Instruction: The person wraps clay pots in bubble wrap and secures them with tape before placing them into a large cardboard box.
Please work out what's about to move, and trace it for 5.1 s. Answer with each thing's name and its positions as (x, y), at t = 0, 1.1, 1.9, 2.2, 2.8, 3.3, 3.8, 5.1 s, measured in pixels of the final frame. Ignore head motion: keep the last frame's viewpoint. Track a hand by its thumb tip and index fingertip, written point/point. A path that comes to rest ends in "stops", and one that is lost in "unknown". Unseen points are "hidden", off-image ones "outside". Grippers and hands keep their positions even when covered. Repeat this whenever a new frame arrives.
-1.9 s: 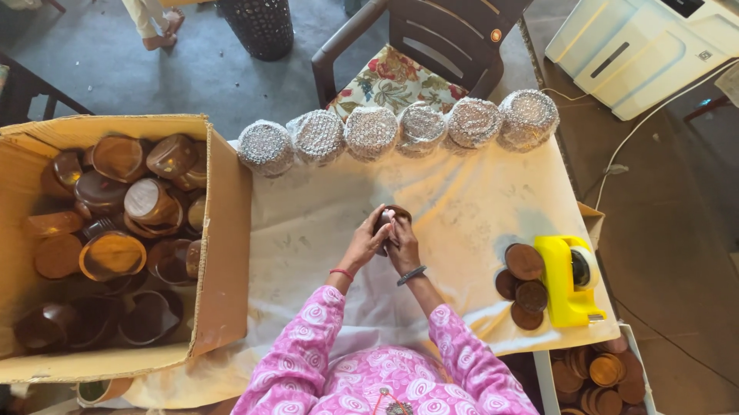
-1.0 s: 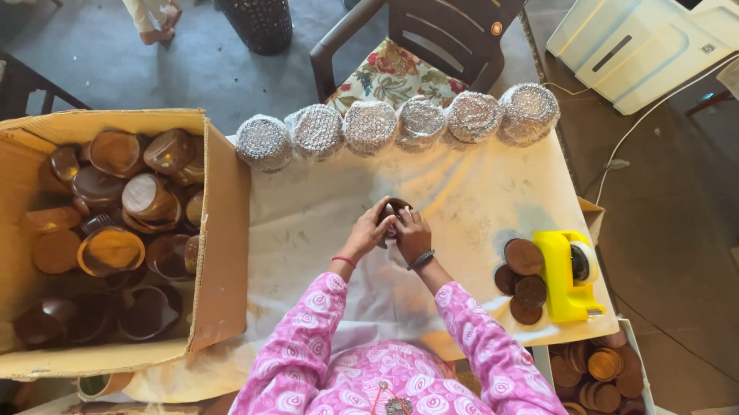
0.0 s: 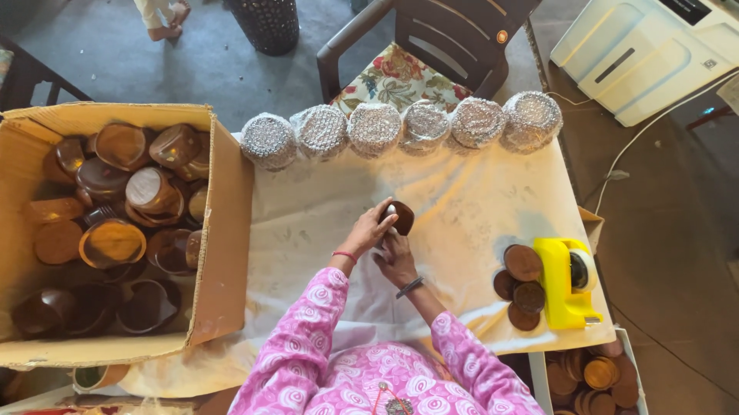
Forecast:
dark brown bowl: (397, 219) (395, 223) (392, 225) (394, 228) (393, 233) (380, 236) (387, 236) (402, 238)
pink wiping cloth: (385, 249) hidden (411, 224) (407, 208) (403, 207) (403, 242) (399, 218) (433, 235)
left hand: (395, 217)/(389, 197) (401, 226)/(396, 198) (401, 233)/(384, 202) (401, 241)/(387, 211) (399, 247)/(391, 215) (377, 256)/(370, 225) (396, 249)/(390, 220) (386, 242)/(388, 234)
right hand: (376, 254)/(384, 229) (398, 248)/(385, 235) (403, 234)/(403, 231) (403, 209)/(400, 204) (400, 208)/(400, 204) (401, 231)/(400, 223) (399, 237)/(395, 220) (430, 235)/(431, 227)

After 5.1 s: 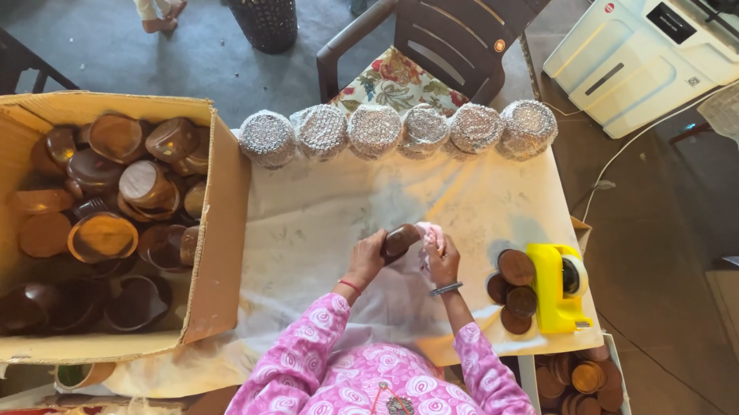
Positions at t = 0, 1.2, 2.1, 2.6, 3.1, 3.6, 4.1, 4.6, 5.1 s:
dark brown bowl: (400, 242) (390, 251) (384, 244) (388, 253) (388, 253) (390, 239) (387, 247) (372, 246) (376, 240)
pink wiping cloth: (431, 240) (408, 252) (389, 231) (406, 240) (397, 231) (400, 232) (394, 234) (405, 240) (384, 240)
left hand: (384, 246)/(386, 238) (379, 258)/(375, 242) (394, 255)/(386, 227) (388, 268)/(384, 237) (385, 271)/(381, 239) (381, 242)/(386, 231) (397, 264)/(389, 236) (377, 246)/(364, 228) (379, 241)/(368, 222)
right hand: (428, 240)/(429, 233) (411, 229)/(405, 225) (383, 248)/(387, 232) (401, 230)/(396, 228) (395, 229)/(390, 227) (408, 224)/(405, 218) (390, 253)/(392, 235) (404, 225)/(404, 222) (381, 238)/(381, 231)

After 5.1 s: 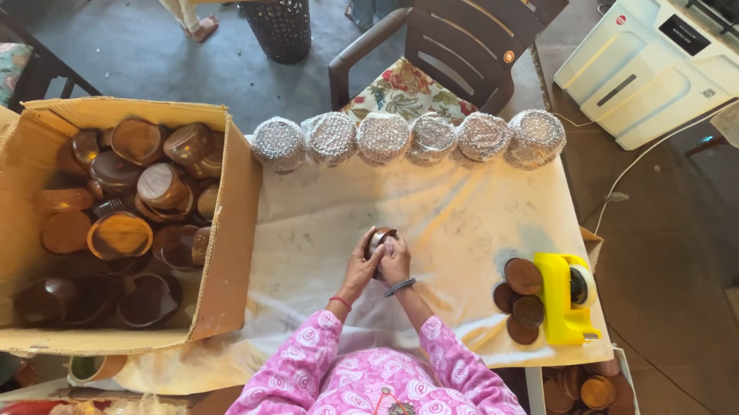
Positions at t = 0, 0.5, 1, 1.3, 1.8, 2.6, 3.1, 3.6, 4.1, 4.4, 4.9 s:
dark brown bowl: (381, 246) (384, 236) (389, 232) (378, 238) (380, 253) (385, 236) (380, 236) (393, 247) (386, 252) (390, 256) (399, 255)
pink wiping cloth: (389, 246) (393, 251) (396, 257) (398, 260) (398, 247) (407, 245) (409, 275) (388, 273) (399, 250) (388, 246) (389, 260)
left hand: (384, 246)/(374, 227) (388, 233)/(382, 212) (394, 243)/(389, 218) (378, 233)/(368, 210) (377, 234)/(375, 220) (371, 228)/(371, 227) (363, 233)/(359, 228) (385, 243)/(378, 233) (388, 256)/(384, 232) (382, 264)/(382, 233) (384, 245)/(381, 231)
right hand: (386, 243)/(387, 236) (387, 242)/(389, 233) (380, 258)/(382, 247) (402, 260)/(394, 252) (396, 255)/(395, 238) (400, 250)/(412, 232) (409, 272)/(405, 260) (388, 280)/(387, 275) (397, 252)/(401, 238) (387, 256)/(389, 238) (383, 271)/(380, 257)

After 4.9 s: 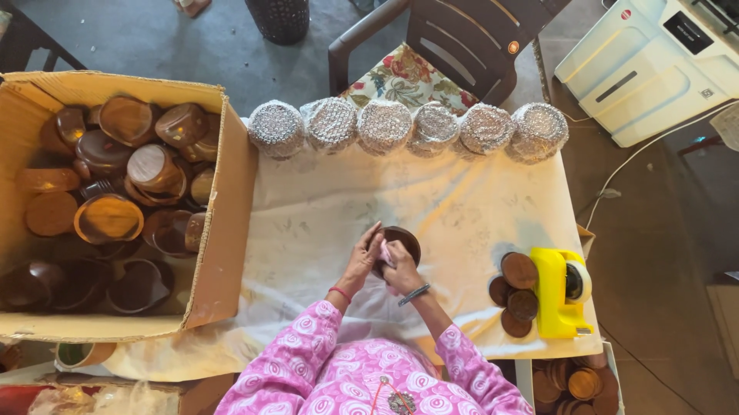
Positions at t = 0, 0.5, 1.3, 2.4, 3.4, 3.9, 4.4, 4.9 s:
dark brown bowl: (398, 248) (385, 247) (401, 240) (380, 243) (385, 234) (384, 238) (389, 242) (388, 248)
pink wiping cloth: (388, 252) (388, 272) (417, 236) (384, 217) (390, 219) (394, 220) stops
left hand: (384, 237)/(381, 222) (378, 228)/(372, 219) (401, 225)/(408, 233) (378, 229)/(386, 234) (373, 218)/(392, 219) (393, 257)/(389, 242) (397, 258)/(396, 242) (383, 273)/(389, 253)
right hand: (382, 263)/(379, 249) (397, 277)/(387, 269) (407, 243)/(423, 232) (378, 222)/(384, 212) (385, 230)/(389, 217) (401, 211)/(395, 205) (393, 234)/(390, 224) (395, 216)/(388, 213)

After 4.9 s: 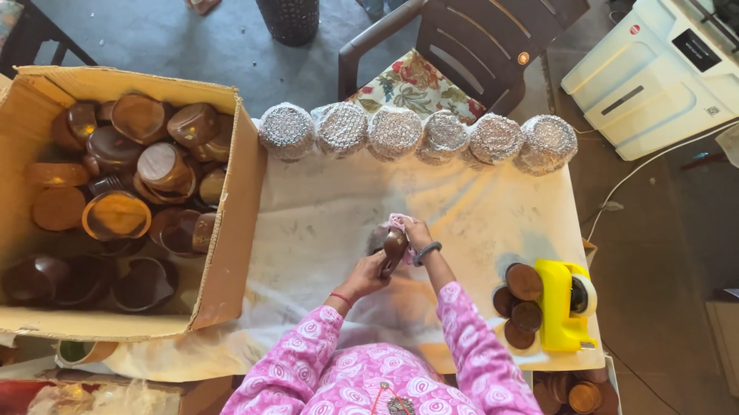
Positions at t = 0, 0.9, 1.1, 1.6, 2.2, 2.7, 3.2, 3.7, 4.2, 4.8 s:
dark brown bowl: (393, 250) (388, 271) (399, 244) (400, 242) (402, 230) (400, 250) (390, 251) (387, 259) (385, 249) (384, 245)
pink wiping cloth: (401, 227) (405, 241) (416, 226) (415, 216) (434, 225) (404, 219) (398, 230) (400, 239) (396, 228) (393, 223)
left hand: (387, 276)/(393, 256) (396, 271)/(400, 256) (400, 262)/(409, 241) (406, 265)/(408, 253) (405, 251)/(404, 241) (400, 264)/(398, 260) (398, 266)/(396, 259) (397, 281)/(399, 259) (397, 259)/(396, 255) (394, 266)/(396, 252)
right hand: (400, 219)/(392, 215) (408, 239)/(403, 230) (422, 226)/(421, 215) (409, 217)/(415, 210) (450, 217)/(448, 208) (400, 219)/(401, 216) (393, 242)/(394, 225) (399, 236)/(394, 230) (391, 241)/(395, 224) (392, 234)/(400, 215)

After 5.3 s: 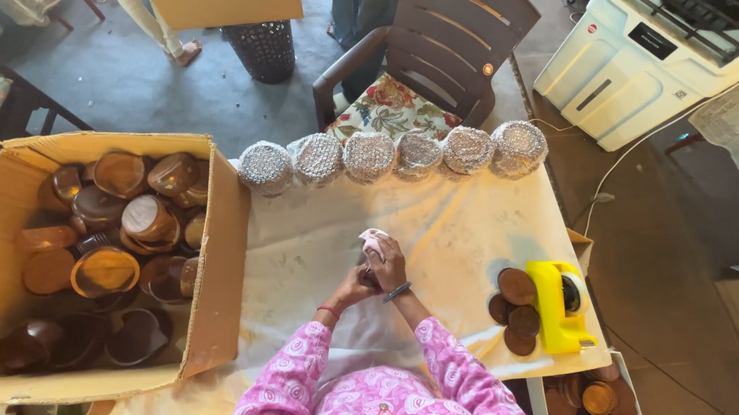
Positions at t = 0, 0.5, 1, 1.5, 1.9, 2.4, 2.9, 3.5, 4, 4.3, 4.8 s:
dark brown bowl: (371, 272) (366, 254) (375, 263) (377, 259) (352, 267) (358, 270) (359, 274) (360, 274) (355, 267) (356, 273) (359, 267)
pink wiping cloth: (373, 241) (382, 270) (384, 235) (407, 262) (384, 270) (364, 274) (366, 275) (365, 256) (375, 257) (365, 271) (363, 258)
left hand: (382, 288)/(382, 279) (378, 278)/(380, 266) (378, 285)/(381, 277) (375, 283)/(373, 259) (327, 252)/(362, 244) (341, 259)/(367, 248) (343, 255)/(369, 252) (349, 259)/(370, 255) (339, 259)/(351, 241) (337, 255)/(366, 252) (344, 253)/(365, 252)
right hand: (370, 249)/(371, 236) (382, 263)/(385, 248) (384, 234)/(379, 232) (397, 240)/(392, 242) (390, 251)/(387, 261) (361, 283)/(363, 259) (361, 285)/(359, 265) (357, 269)/(355, 260) (371, 264)/(365, 268) (358, 276)/(353, 265) (362, 272)/(358, 261)

